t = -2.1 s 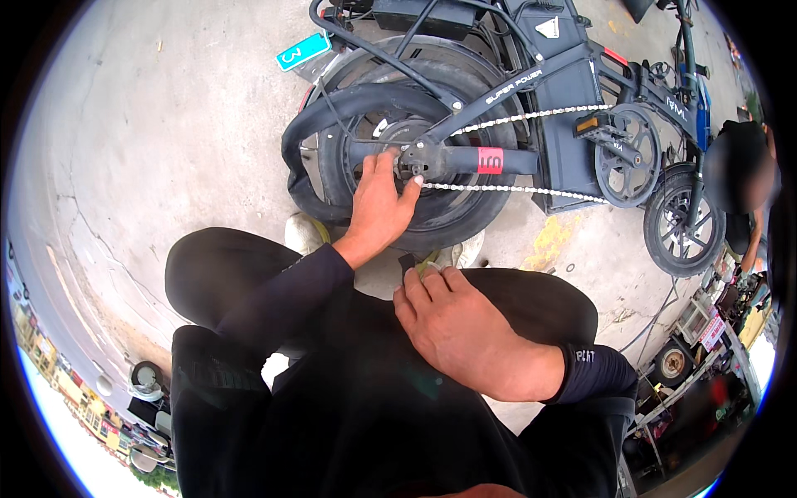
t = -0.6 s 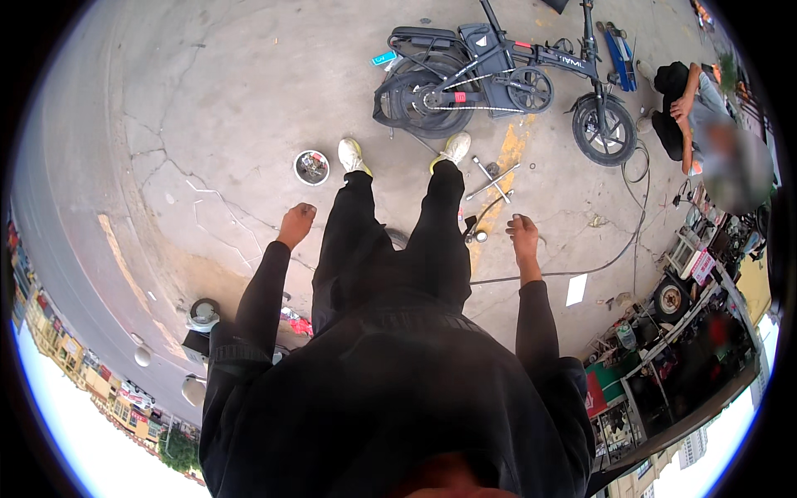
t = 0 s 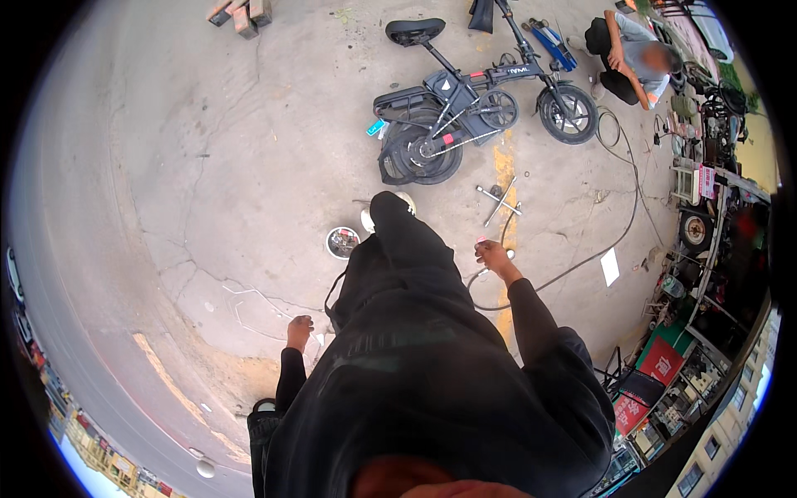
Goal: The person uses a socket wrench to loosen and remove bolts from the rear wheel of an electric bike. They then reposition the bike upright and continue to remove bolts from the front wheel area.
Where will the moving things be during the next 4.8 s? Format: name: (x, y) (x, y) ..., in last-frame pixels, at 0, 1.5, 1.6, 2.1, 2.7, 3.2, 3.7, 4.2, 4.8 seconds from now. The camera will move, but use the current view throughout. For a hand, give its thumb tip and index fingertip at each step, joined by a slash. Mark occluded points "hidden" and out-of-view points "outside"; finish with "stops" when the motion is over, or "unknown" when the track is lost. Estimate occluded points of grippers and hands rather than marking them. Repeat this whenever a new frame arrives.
black folding electric bike: (478, 85) (478, 85) (478, 85) (478, 85) (478, 85) (477, 81) (490, 78) (499, 71) (495, 116)
left hand: (307, 314)/(311, 316) outside outside outside outside outside outside outside (595, 61)/(601, 62)
right hand: (474, 245)/(474, 247) (401, 49)/(396, 58) (395, 42)/(390, 51) outside outside outside outside (582, 23)/(572, 29) (630, 130)/(615, 136)

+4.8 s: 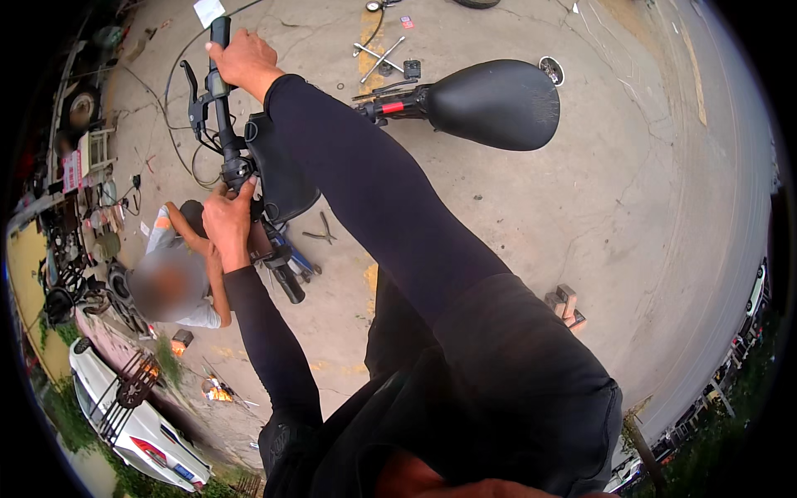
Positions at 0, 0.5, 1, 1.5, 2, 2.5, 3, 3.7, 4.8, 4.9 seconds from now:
black folding electric bike: (394, 110) (390, 112) (385, 112) (387, 122) (386, 140) (374, 175) (375, 165) (403, 153) (384, 140) (384, 145)
left hand: (250, 183)/(233, 193) (254, 209)/(231, 209) (254, 205)/(222, 209) (344, 271)/(327, 272) (310, 286)/(304, 291) (271, 300)/(267, 306) (233, 282)/(229, 290) (422, 217)/(393, 234) (471, 175)/(431, 200) (475, 177)/(433, 204)
right hand: (210, 57)/(235, 52) (550, 149)/(531, 143) (547, 113)/(528, 110) (546, 131)/(529, 129) (545, 181)/(525, 175) (537, 227)/(518, 224) (508, 184)/(510, 160) (498, 188)/(493, 166) (493, 104)/(449, 90) (439, 74)/(390, 59)

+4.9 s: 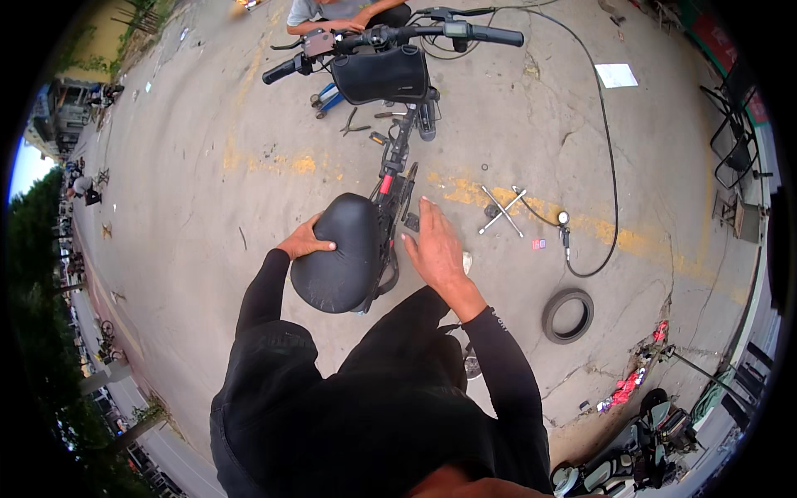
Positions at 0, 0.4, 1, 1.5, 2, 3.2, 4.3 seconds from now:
black folding electric bike: (387, 184) (395, 184) (391, 185) (397, 192) (413, 182) (450, 176) (464, 185)
left hand: (335, 249)/(328, 213) (346, 255)/(341, 218) (312, 78)/(305, 58) (334, 82)/(327, 74) (376, 69)/(373, 65) (511, 158)/(510, 151) (567, 178)/(562, 176)
right hand: (405, 233)/(425, 195) (390, 58)/(405, 25) (412, 57)/(427, 35) (438, 79)/(457, 60) (497, 96)/(507, 81) (571, 163)/(568, 162) (629, 262)/(629, 263)

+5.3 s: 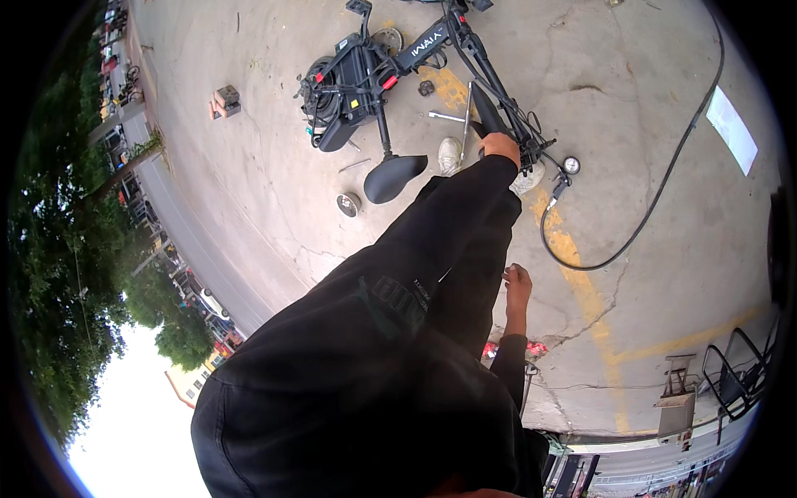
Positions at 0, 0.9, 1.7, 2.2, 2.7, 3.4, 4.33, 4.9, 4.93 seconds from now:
silver cross socket wrench: (467, 121) (467, 121) (467, 121) (467, 121) (467, 121) (467, 121) (467, 122) (374, 213) (360, 228)
left hand: (506, 156)/(502, 151) (530, 165)/(526, 154) (364, 254)/(365, 257) (364, 241)/(371, 242) (384, 295)/(389, 293) (435, 230)/(437, 229) (479, 144)/(476, 151) (401, 231)/(404, 241) (389, 245)/(393, 257)
right hand: (511, 265)/(511, 263) (504, 267)/(506, 267) (510, 252)/(519, 248) (539, 263)/(545, 259) (568, 249)/(572, 245) (502, 255)/(516, 233) (499, 257)/(508, 237) (486, 245)/(495, 237) (483, 241)/(490, 237)

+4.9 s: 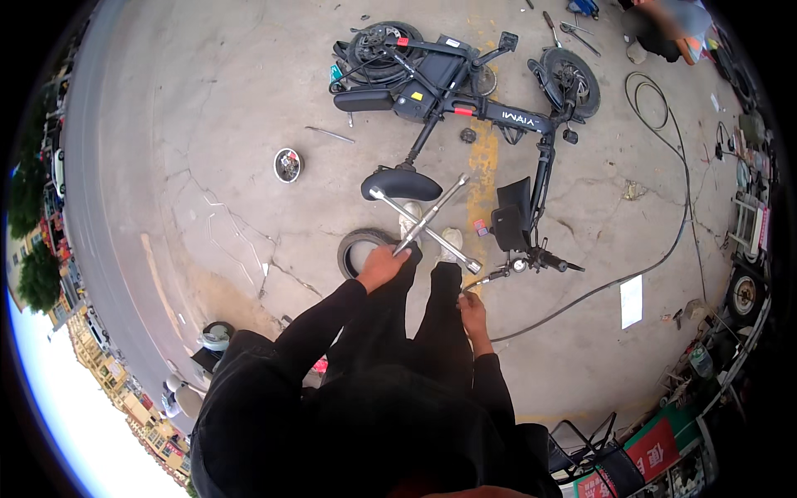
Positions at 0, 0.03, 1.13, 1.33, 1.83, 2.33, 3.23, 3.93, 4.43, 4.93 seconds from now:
silver cross socket wrench: (422, 225) (407, 233) (201, 262) (174, 226) (161, 26) outside outside outside outside outside
left hand: (411, 252)/(398, 259) (396, 260)/(383, 270) (223, 290)/(222, 301) (191, 255)/(193, 271) (155, 62)/(144, 77) outside outside outside outside outside/(394, 2)
right hand: (459, 298)/(463, 293) (464, 295)/(463, 292) (362, 171)/(373, 173) (358, 168)/(369, 174) (296, 61)/(307, 72) outside outside outside outside (352, 6)/(362, 9)

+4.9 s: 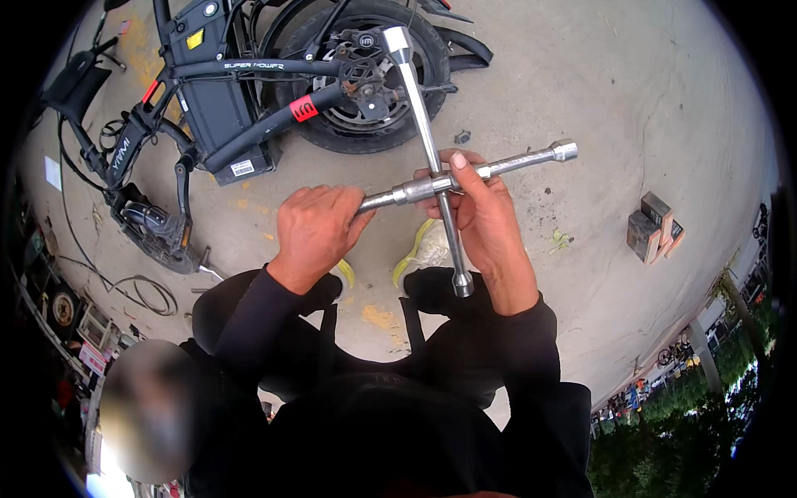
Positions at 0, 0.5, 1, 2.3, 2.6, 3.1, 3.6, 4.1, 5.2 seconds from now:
silver cross socket wrench: (440, 184) (512, 89) (425, 146) (411, 87) (409, 87) (414, 99) (399, 74) (416, 78) (389, 98)
left hand: (370, 210)/(355, 203) (304, 174)/(364, 90) (455, 211)/(489, 168) (360, 52)/(362, 38) (364, 47)/(360, 39) (369, 70)/(367, 36) (359, 72)/(361, 37) (304, 63)/(309, 42) (336, 23)/(314, 17)
right hand: (459, 151)/(439, 153) (530, 69)/(515, 79) (455, 100)/(424, 106) (383, 93)/(413, 89) (380, 91)/(413, 96) (377, 100)/(396, 99) (376, 86)/(390, 78) (390, 101)/(400, 93) (459, 167)/(484, 156)

